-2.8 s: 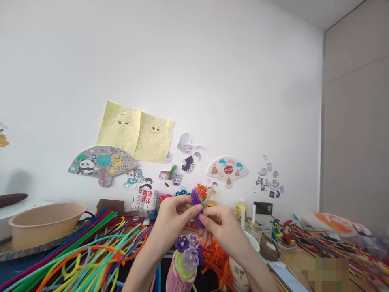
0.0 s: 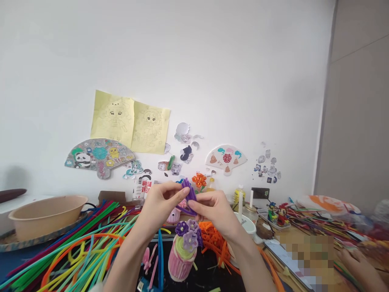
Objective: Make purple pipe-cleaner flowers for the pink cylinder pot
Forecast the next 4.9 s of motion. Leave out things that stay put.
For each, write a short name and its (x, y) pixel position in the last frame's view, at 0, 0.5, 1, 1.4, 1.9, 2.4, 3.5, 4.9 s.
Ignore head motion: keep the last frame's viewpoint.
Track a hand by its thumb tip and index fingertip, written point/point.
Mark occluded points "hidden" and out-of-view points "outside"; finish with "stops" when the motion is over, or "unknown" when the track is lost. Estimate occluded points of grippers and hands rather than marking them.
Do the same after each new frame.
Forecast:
folded purple pipe cleaner: (190, 195) (188, 200) (187, 198) (187, 200) (188, 199) (192, 197) (196, 188) (197, 193)
left hand: (191, 189)/(187, 200) (190, 186)/(184, 203) (189, 184)/(184, 201) (187, 184)/(184, 200) (189, 185)/(182, 201) (188, 185)/(187, 197) (196, 187)/(193, 192) (198, 194)/(192, 198)
right hand: (187, 201)/(188, 214) (188, 199)/(186, 208) (190, 192)/(188, 192) (190, 193)/(186, 196) (187, 192)/(183, 196) (192, 190)/(187, 191) (196, 189)/(191, 186) (196, 195)/(189, 200)

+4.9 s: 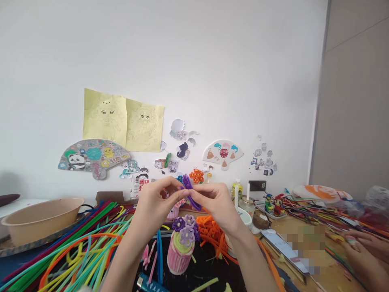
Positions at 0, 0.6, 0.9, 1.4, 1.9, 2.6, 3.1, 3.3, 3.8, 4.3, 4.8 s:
folded purple pipe cleaner: (190, 190) (191, 201) (193, 196) (188, 205) (187, 226) (187, 195) (189, 183) (189, 182) (190, 180) (185, 180) (187, 179)
left hand: (191, 190)/(185, 195) (193, 197)/(190, 202) (193, 196)/(189, 201) (186, 202)/(183, 212) (194, 217)/(185, 223) (194, 188)/(188, 194) (191, 183)/(190, 186) (190, 183)/(190, 188) (191, 184)/(190, 188) (188, 183)/(185, 186) (189, 184)/(187, 188)
right hand: (188, 191)/(183, 197) (189, 200)/(182, 204) (190, 194)/(183, 198) (187, 205)/(178, 209) (188, 217)/(187, 225) (192, 193)/(186, 199) (193, 184)/(198, 198) (192, 182)/(197, 198) (194, 178)/(188, 181) (190, 180)/(185, 187) (192, 182)/(191, 195)

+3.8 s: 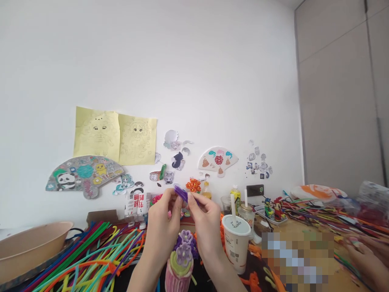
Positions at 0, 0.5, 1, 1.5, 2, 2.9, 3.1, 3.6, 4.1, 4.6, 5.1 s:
folded purple pipe cleaner: (182, 194) (177, 195) (178, 193) (178, 193) (180, 193) (179, 194) (177, 195) (178, 201) (175, 200) (176, 195) (184, 206)
left hand: (184, 198)/(183, 202) (180, 197)/(178, 200) (181, 198)/(179, 202) (179, 199)/(181, 206) (180, 200)/(182, 206) (186, 197)/(185, 208) (184, 196)/(182, 206) (180, 200)/(178, 209) stops
right hand: (187, 192)/(181, 194) (181, 195)/(178, 201) (183, 197)/(183, 210) (182, 197)/(182, 209) (184, 193)/(179, 200) (187, 204)/(181, 198) (184, 207)/(179, 198) (180, 201)/(174, 215) (178, 202)/(176, 203) (185, 203)/(178, 204) (186, 199)/(180, 211)

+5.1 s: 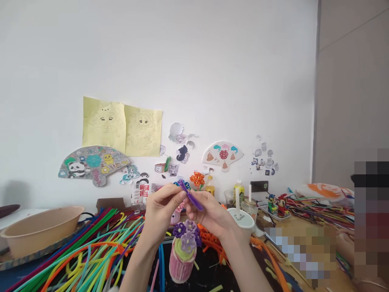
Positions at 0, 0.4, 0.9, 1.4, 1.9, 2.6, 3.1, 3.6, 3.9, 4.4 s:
folded purple pipe cleaner: (190, 196) (187, 197) (183, 187) (182, 186) (194, 188) (188, 192) (187, 197) (185, 193) stops
left hand: (186, 194)/(186, 201) (185, 194)/(184, 201) (186, 191)/(184, 198) (186, 189)/(184, 197) (186, 191)/(184, 197) (188, 194)/(185, 197) (185, 196)/(183, 199) (184, 190)/(183, 193) stops
right hand: (193, 190)/(186, 201) (186, 196)/(184, 201) (186, 193)/(185, 199) (188, 193)/(184, 196) (190, 189)/(192, 185) (187, 197)/(190, 208) (191, 196)/(188, 205) (190, 192)/(189, 205) (186, 197)/(186, 207) (189, 193)/(186, 198)

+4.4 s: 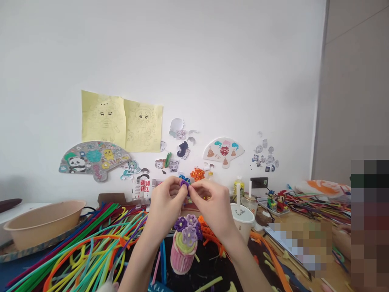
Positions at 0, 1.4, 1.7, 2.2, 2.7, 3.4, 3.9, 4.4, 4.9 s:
folded purple pipe cleaner: (185, 186) (185, 186) (182, 192) (178, 190) (180, 189) (176, 190) (178, 184) (176, 187) (174, 184)
left hand: (189, 184)/(187, 189) (185, 180)/(185, 187) (181, 182)/(177, 191) (183, 183)/(180, 196) (180, 184)/(175, 193) (172, 181)/(169, 196) (182, 182)/(177, 193) (183, 185)/(176, 198) (181, 183)/(174, 196)
right hand: (190, 188)/(187, 192) (190, 184)/(189, 190) (186, 187)/(186, 194) (184, 191)/(184, 197) (186, 191)/(186, 202) (179, 192)/(182, 205) (182, 189)/(185, 200) (180, 198)/(181, 200) (179, 195)/(179, 193)

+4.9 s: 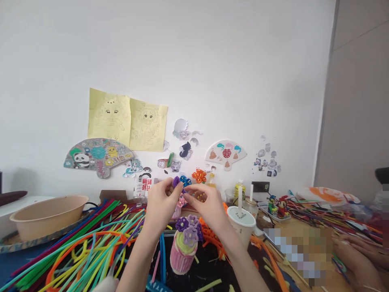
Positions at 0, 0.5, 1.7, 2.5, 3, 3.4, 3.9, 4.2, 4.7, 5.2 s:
left hand: (185, 183)/(178, 196) (189, 182)/(184, 197) (184, 185)/(176, 201) (188, 181)/(177, 197) (187, 178)/(177, 195) (189, 179)/(176, 197) (188, 180)/(176, 197) (192, 181)/(177, 198) (190, 178)/(183, 197) (190, 180)/(187, 195)
right hand: (182, 195)/(182, 193) (191, 191)/(187, 198) (182, 197)/(181, 199) (183, 196)/(185, 205) (190, 192)/(187, 202) (189, 196)/(185, 204) (179, 202)/(184, 207) (180, 204)/(186, 206) (189, 193)/(189, 198) (194, 190)/(189, 200)

